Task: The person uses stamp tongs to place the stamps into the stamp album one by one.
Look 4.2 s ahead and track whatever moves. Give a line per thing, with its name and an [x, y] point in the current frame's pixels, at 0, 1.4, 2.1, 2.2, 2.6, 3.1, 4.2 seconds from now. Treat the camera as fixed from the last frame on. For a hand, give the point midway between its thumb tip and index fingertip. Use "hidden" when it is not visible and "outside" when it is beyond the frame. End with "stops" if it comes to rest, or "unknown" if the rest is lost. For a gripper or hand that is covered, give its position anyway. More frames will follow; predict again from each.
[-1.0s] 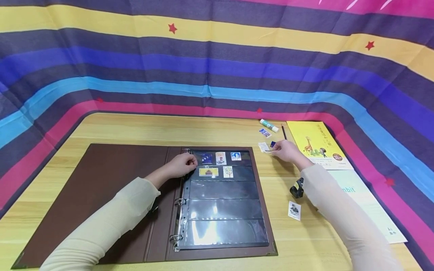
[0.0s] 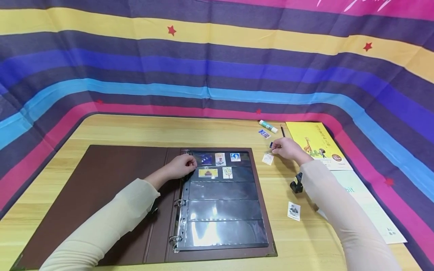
metal stamp tongs: [271, 151] [250, 160] [249, 162] [250, 162] [250, 162] [254, 162] [290, 185]
pale cream square stamp: [268, 159] [240, 166] [241, 169] stops
left hand: [193, 168] [193, 168] [193, 168] [193, 168] [193, 168] [193, 168] [191, 185]
right hand: [274, 151] [252, 161] [250, 163] [251, 163] [251, 164] [255, 163] [291, 189]

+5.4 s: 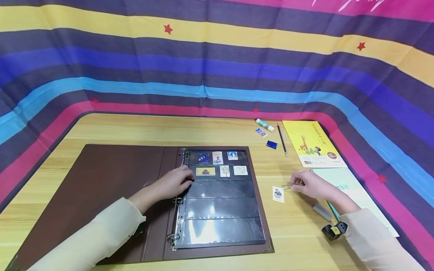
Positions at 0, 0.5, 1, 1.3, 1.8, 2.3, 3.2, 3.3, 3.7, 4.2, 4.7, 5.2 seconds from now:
metal stamp tongs: [290, 185] [289, 186] [260, 165] [231, 163] [214, 166] [212, 174] [212, 178] [217, 170] [263, 146] [282, 147] [281, 146] [274, 152]
white stamp with dark portrait: [278, 194] [281, 195] [249, 173] [221, 171] [204, 174] [203, 183] [201, 189] stops
dark blue stamp: [272, 145] [272, 145] [272, 145] [272, 145] [272, 145] [272, 145] [272, 145] [272, 145] [272, 145] [272, 145] [271, 145] [264, 150]
right hand: [293, 189] [292, 188] [263, 166] [233, 164] [214, 166] [212, 175] [213, 176] [218, 172] [264, 148] [283, 149] [282, 149] [276, 155]

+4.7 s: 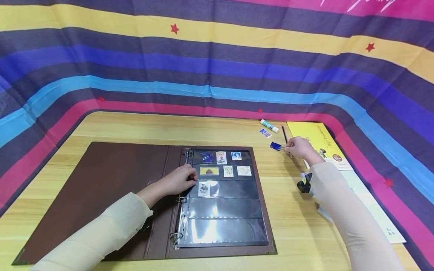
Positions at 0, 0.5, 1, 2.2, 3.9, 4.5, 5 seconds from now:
metal stamp tongs: [285, 147] [278, 154] [274, 145] [238, 160] [242, 165] [274, 138] [274, 139]
dark blue stamp: [275, 146] [269, 151] [268, 152] [228, 167] [223, 189] stops
right hand: [287, 150] [281, 156] [277, 146] [241, 161] [242, 168] [278, 141] [275, 141]

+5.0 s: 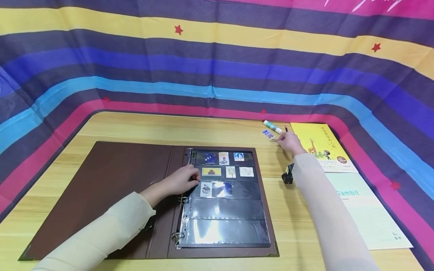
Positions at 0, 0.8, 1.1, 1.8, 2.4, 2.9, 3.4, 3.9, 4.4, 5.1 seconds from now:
metal stamp tongs: [277, 140] [276, 142] [276, 150] [278, 145] [276, 145] [252, 161] [250, 175] [252, 178] [246, 177] hidden
blue and white patterned stamp: [269, 135] [270, 137] [269, 148] [270, 151] [266, 152] [241, 168] [240, 183] [241, 188] stops
right hand: [278, 142] [279, 143] [278, 153] [282, 147] [279, 146] [255, 162] [253, 176] [254, 180] [248, 178] unknown

